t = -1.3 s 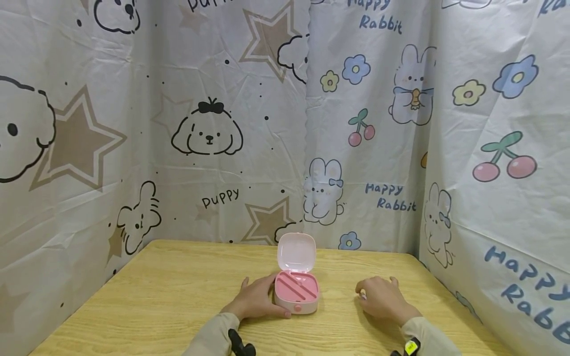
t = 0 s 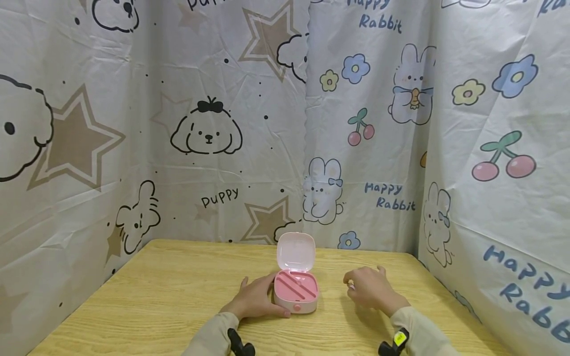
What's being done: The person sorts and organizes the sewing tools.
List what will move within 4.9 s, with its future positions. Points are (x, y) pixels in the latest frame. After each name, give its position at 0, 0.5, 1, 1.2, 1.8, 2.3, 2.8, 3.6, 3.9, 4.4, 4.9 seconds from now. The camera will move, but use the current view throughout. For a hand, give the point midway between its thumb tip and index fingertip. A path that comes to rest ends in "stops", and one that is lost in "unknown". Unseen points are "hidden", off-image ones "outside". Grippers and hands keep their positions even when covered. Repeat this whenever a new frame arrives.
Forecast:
small white tube: (351, 284) (339, 280) (329, 279) (323, 278) (305, 277) (299, 276) (291, 277) (283, 280) stops
right hand: (347, 283) (335, 281) (324, 279) (317, 278) (300, 277) (295, 276) (285, 276) (279, 280) stops

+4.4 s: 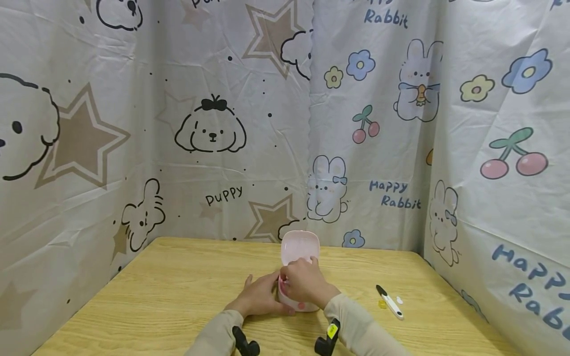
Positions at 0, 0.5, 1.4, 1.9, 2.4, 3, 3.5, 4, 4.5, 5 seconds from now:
right hand: (283, 281) (284, 280) (284, 279) (295, 271) (309, 269) (317, 270) (330, 270) (344, 272) (358, 280) (369, 290)

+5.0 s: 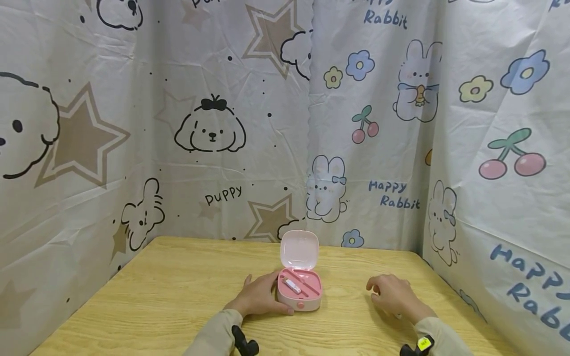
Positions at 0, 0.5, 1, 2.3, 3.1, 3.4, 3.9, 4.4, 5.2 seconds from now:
small gold thimble: (380, 302) (380, 302) (382, 301) (378, 299) (372, 290) (367, 289) (355, 286) (341, 284) (321, 284)
right hand: (367, 290) (374, 299) (376, 300) (374, 298) (365, 290) (359, 288) (349, 284) (336, 282) (315, 283)

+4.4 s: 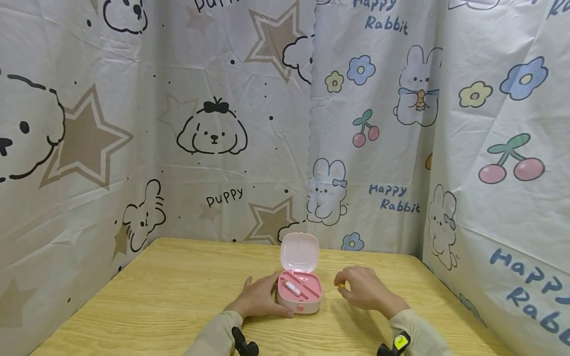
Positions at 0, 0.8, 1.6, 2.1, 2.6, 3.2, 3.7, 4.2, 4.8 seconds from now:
small gold thimble: (341, 287) (321, 287) (304, 291) (301, 292) stops
right hand: (336, 285) (315, 286) (298, 291) stops

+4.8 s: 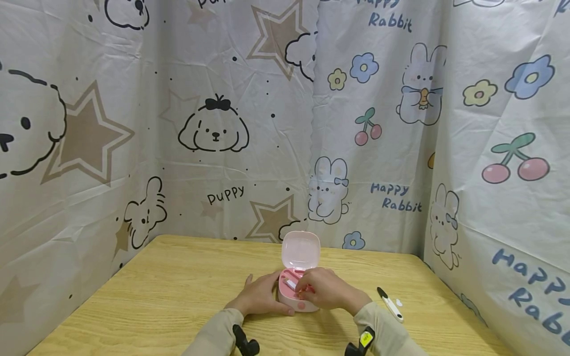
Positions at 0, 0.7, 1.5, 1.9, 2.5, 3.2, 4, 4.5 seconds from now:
right hand: (298, 292) (300, 290) (319, 281) (332, 277) (351, 278) (370, 281) (376, 291) (377, 292)

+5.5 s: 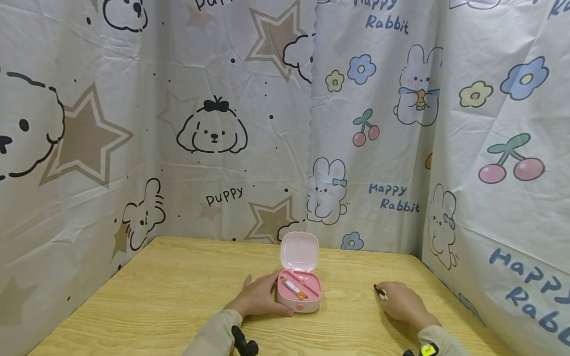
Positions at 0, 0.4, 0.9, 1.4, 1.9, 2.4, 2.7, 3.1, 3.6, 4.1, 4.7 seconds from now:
black and white thread snips: (384, 297) (382, 295) (378, 289) (369, 283) (359, 279) (348, 277) (343, 277) (333, 277) (315, 276) (299, 276) (294, 279)
right hand: (376, 290) (375, 287) (371, 284) (361, 279) (352, 275) (343, 274) (338, 275) (328, 275) (307, 274) (295, 275) (293, 277)

